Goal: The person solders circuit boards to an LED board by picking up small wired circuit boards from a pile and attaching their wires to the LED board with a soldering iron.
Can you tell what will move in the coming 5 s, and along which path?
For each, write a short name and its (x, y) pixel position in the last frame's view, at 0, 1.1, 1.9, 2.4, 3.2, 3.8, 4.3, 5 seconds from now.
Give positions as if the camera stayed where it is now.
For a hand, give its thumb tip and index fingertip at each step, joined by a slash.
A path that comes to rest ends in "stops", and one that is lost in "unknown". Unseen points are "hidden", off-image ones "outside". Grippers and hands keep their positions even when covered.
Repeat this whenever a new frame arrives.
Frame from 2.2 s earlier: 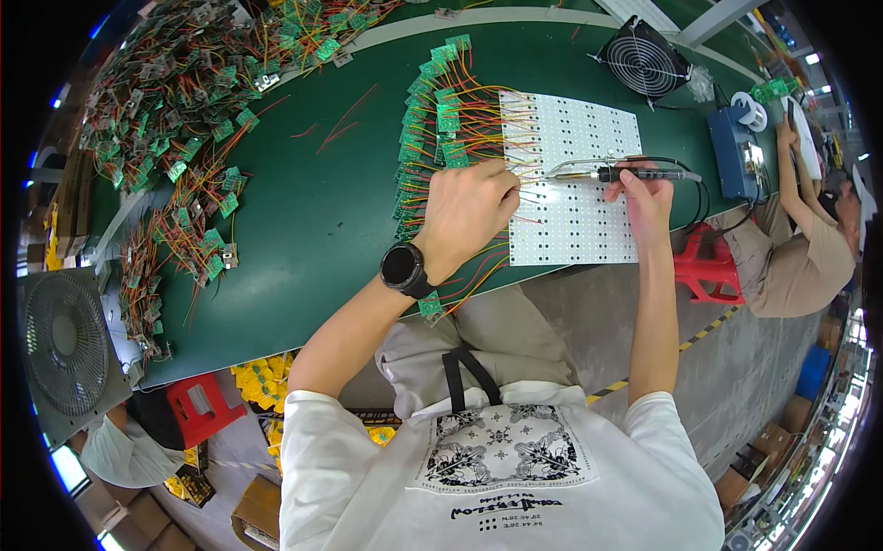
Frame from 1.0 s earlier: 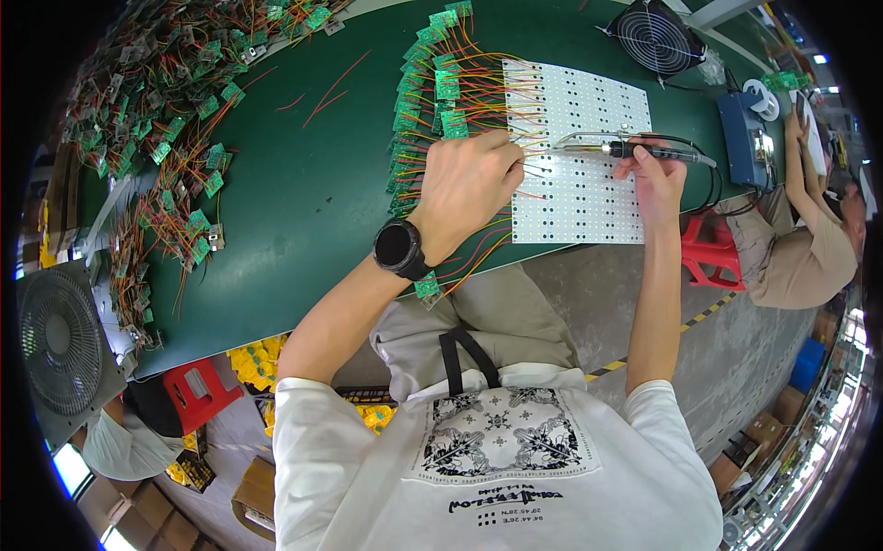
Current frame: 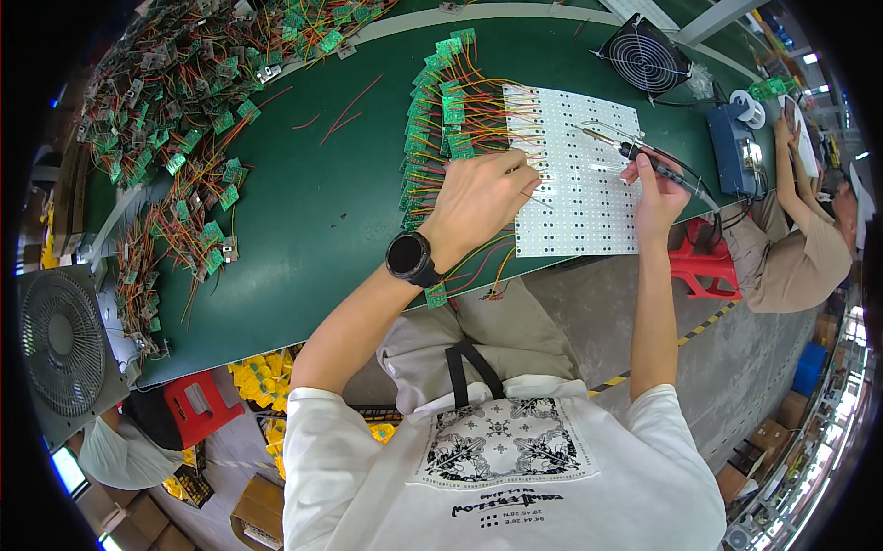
soldering iron: (637, 154) (619, 180) (625, 172) (622, 167) (620, 153) stops
small wired circuit board with grey back: (436, 295) (436, 295) (436, 295) (433, 291) (429, 287) (390, 211) stops
small green wired circuit board: hidden hidden hidden hidden hidden (210, 210) (264, 261) hidden
left hand: (535, 185)/(526, 181) (529, 186)/(525, 180) (528, 184)/(522, 178) (509, 314)/(513, 303) (452, 287)/(440, 279) (238, 207)/(224, 211) (246, 243)/(250, 249) (520, 148)/(531, 138)
right hand: (640, 157)/(642, 147) (623, 181)/(620, 169) (630, 174)/(624, 161) (627, 167)/(622, 158) (623, 152)/(619, 147) stops

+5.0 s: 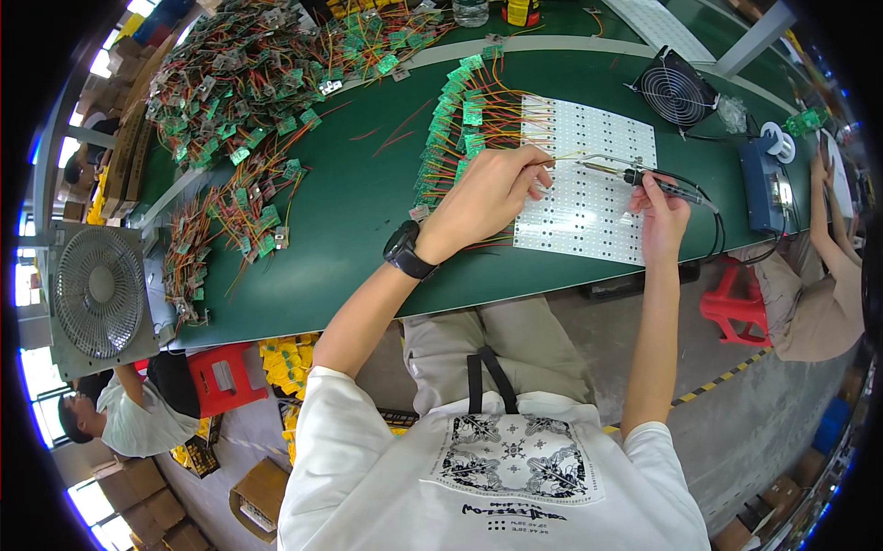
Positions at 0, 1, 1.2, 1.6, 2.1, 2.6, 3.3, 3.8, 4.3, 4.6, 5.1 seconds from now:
left hand: (535, 167)/(546, 160) (530, 186)/(527, 183) (529, 186)/(527, 184) (528, 187)/(526, 184) (527, 186)/(524, 183) (527, 186)/(524, 184) (544, 199)/(536, 194) (540, 193)/(532, 187) stops
right hand: (648, 179)/(644, 173) (653, 180)/(653, 172) (638, 183)/(636, 174) (634, 187)/(631, 176) (630, 188)/(628, 178) (638, 185)/(635, 175) (640, 178)/(636, 172) (648, 181)/(650, 171) (633, 191)/(630, 180) stops

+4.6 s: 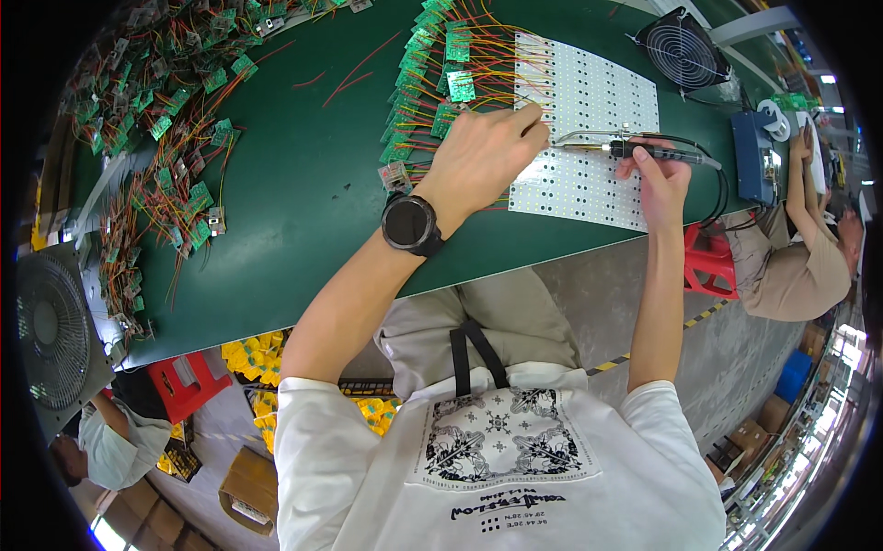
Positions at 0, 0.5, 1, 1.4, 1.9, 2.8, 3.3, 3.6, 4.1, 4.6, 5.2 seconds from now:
soldering iron: (631, 149) (633, 149) (634, 136) (627, 134) (629, 133) (629, 132) (630, 137) (647, 126) (629, 151) (624, 151) (638, 146)
small green wired circuit board: (215, 220) (215, 220) (215, 220) (213, 220) (193, 238) (406, 240) hidden hidden hidden hidden hidden
left hand: (538, 148)/(529, 139) (537, 146)/(528, 139) (550, 136)/(548, 98) (222, 206)/(200, 208) (177, 245)/(180, 216) (423, 190)/(429, 177) (530, 155)/(528, 148) (523, 159)/(519, 154) (519, 157)/(516, 153) (518, 156)/(514, 154) (530, 157)/(527, 148)
right hand: (636, 151)/(632, 139) (636, 150)/(632, 138) (639, 139)/(634, 129) (635, 133)/(629, 126) (634, 132)/(627, 125) (636, 133)/(628, 125) (637, 135)/(631, 129) (648, 127)/(642, 121) (633, 151)/(630, 140) (628, 153)/(625, 140) (645, 148)/(639, 136)

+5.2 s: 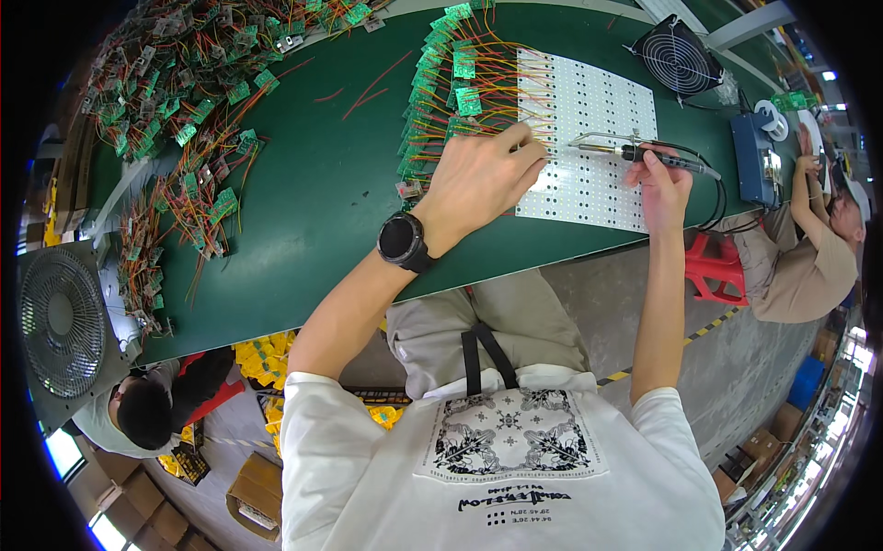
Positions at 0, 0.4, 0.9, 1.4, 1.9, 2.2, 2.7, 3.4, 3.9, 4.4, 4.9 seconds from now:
small green wired circuit board: hidden hidden hidden hidden hidden hidden hidden hidden (238, 142) (262, 218) (300, 264)
left hand: (538, 168)/(535, 159) (549, 176)/(545, 167) (538, 171)/(530, 164) (534, 167)/(529, 159) (536, 167)/(530, 159) (534, 167)/(527, 159) (535, 168)/(529, 159) (343, 161)/(332, 145) (243, 145)/(238, 125) (268, 220)/(261, 212) (293, 248)/(287, 252)
right hand: (647, 156)/(642, 145) (651, 151)/(648, 141) (638, 164)/(634, 153) (633, 167)/(629, 155) (631, 166)/(628, 154) (632, 166)/(628, 154) (637, 164)/(633, 152) (630, 152)/(627, 144) (626, 149)/(623, 143) (629, 151)/(625, 145) (633, 152)/(629, 144)

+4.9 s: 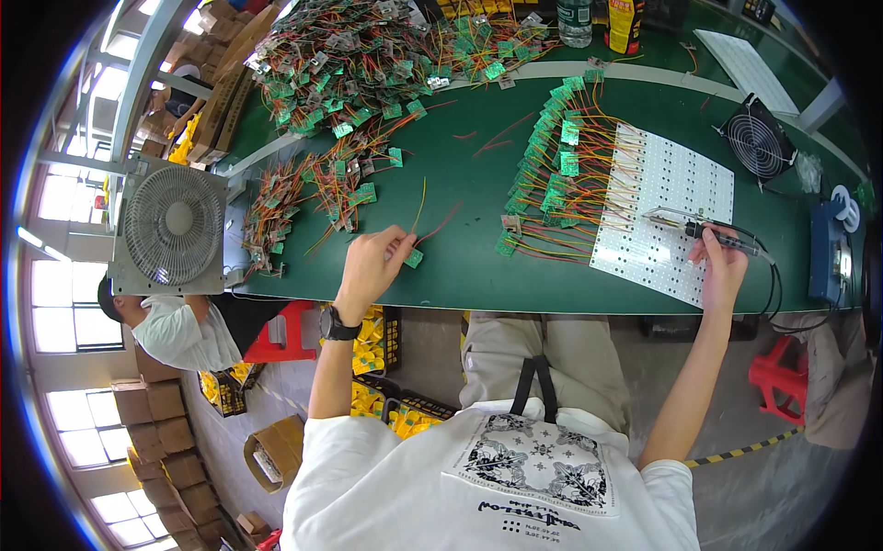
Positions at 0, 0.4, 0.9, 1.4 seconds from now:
soldering iron: (702, 231) (704, 233) (704, 233) (721, 236)
small green wired circuit board: (413, 258) (502, 250) hidden hidden
left hand: (411, 243)/(405, 245) (504, 209)/(512, 207) (605, 238)/(615, 228) (614, 241)/(617, 237)
right hand: (707, 232)/(705, 224) (709, 234)/(708, 225) (709, 234)/(708, 227) (722, 236)/(724, 228)

